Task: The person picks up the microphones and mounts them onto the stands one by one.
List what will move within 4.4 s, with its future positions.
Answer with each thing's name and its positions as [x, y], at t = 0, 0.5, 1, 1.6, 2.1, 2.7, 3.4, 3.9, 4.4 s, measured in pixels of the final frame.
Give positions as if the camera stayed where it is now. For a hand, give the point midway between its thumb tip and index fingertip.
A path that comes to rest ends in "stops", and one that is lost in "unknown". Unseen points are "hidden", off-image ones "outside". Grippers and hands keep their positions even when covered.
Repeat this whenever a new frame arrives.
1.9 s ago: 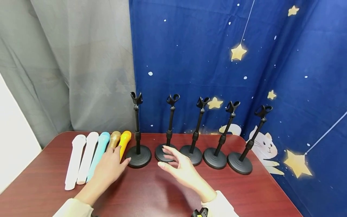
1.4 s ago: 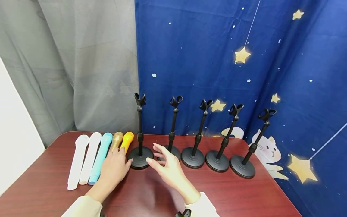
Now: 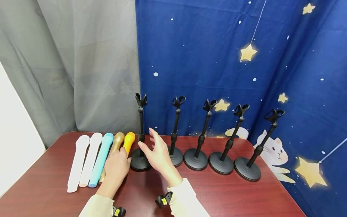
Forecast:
yellow microphone: [127, 148] [127, 148] [127, 148] [127, 146] [121, 135] [117, 121] [115, 89] [129, 75] [143, 83]
left hand: [123, 156] [121, 156] [120, 154] [121, 146] [113, 133] [116, 125] [118, 88] [134, 74] [148, 83]

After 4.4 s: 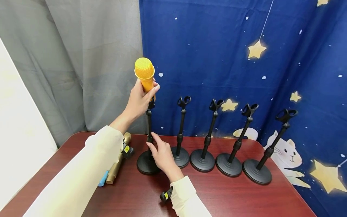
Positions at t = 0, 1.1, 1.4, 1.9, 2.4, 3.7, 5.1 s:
yellow microphone: [147, 83] [147, 91] [145, 92] [145, 94] [146, 94] [148, 96] [148, 97]
left hand: [153, 84] [153, 96] [152, 96] [153, 96] [153, 96] [154, 101] [154, 101]

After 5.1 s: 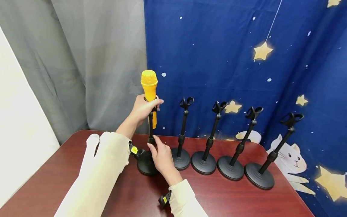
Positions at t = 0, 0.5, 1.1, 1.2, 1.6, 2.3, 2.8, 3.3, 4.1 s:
left hand: [156, 101] [150, 96] [152, 136] [152, 138] stops
right hand: [146, 140] [145, 146] [145, 161] stops

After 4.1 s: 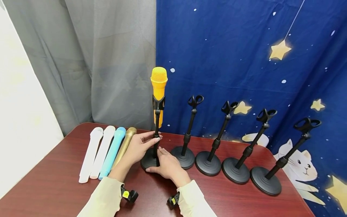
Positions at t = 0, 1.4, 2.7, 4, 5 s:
yellow microphone: [159, 95] [158, 113] stops
left hand: [155, 135] [156, 136] [158, 138] [148, 169] [148, 182]

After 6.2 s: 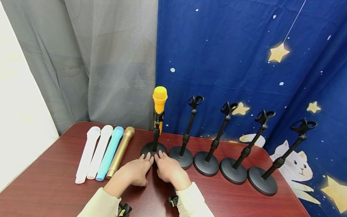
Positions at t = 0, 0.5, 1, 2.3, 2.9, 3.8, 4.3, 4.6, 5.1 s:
left hand: [146, 171] [146, 166] [149, 162] [149, 158] [150, 146] [126, 137] [122, 143] [122, 146] [122, 148]
right hand: [153, 163] [153, 159] [153, 156] [153, 152] [163, 141] [185, 127] [194, 122] stops

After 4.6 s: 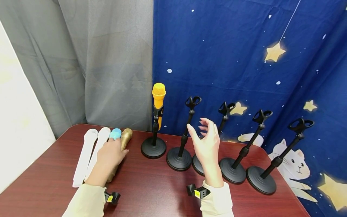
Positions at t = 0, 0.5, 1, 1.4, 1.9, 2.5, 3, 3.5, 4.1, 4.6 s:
gold microphone: [123, 148] [123, 148] [123, 148] [123, 149] [123, 148] [121, 142] [124, 138] [124, 132] [124, 129] [122, 126]
black microphone stand: [184, 139] [184, 139] [184, 139] [184, 139] [184, 140] [184, 139] [181, 140] [177, 144] [170, 150] [166, 152]
left hand: [120, 148] [120, 150] [121, 153] [121, 155] [120, 154] [120, 144] [122, 134] [123, 130] [125, 130] [130, 127]
right hand: [191, 122] [190, 123] [188, 125] [185, 127] [182, 130] [178, 134] [174, 137] [169, 144] [162, 150] [158, 152]

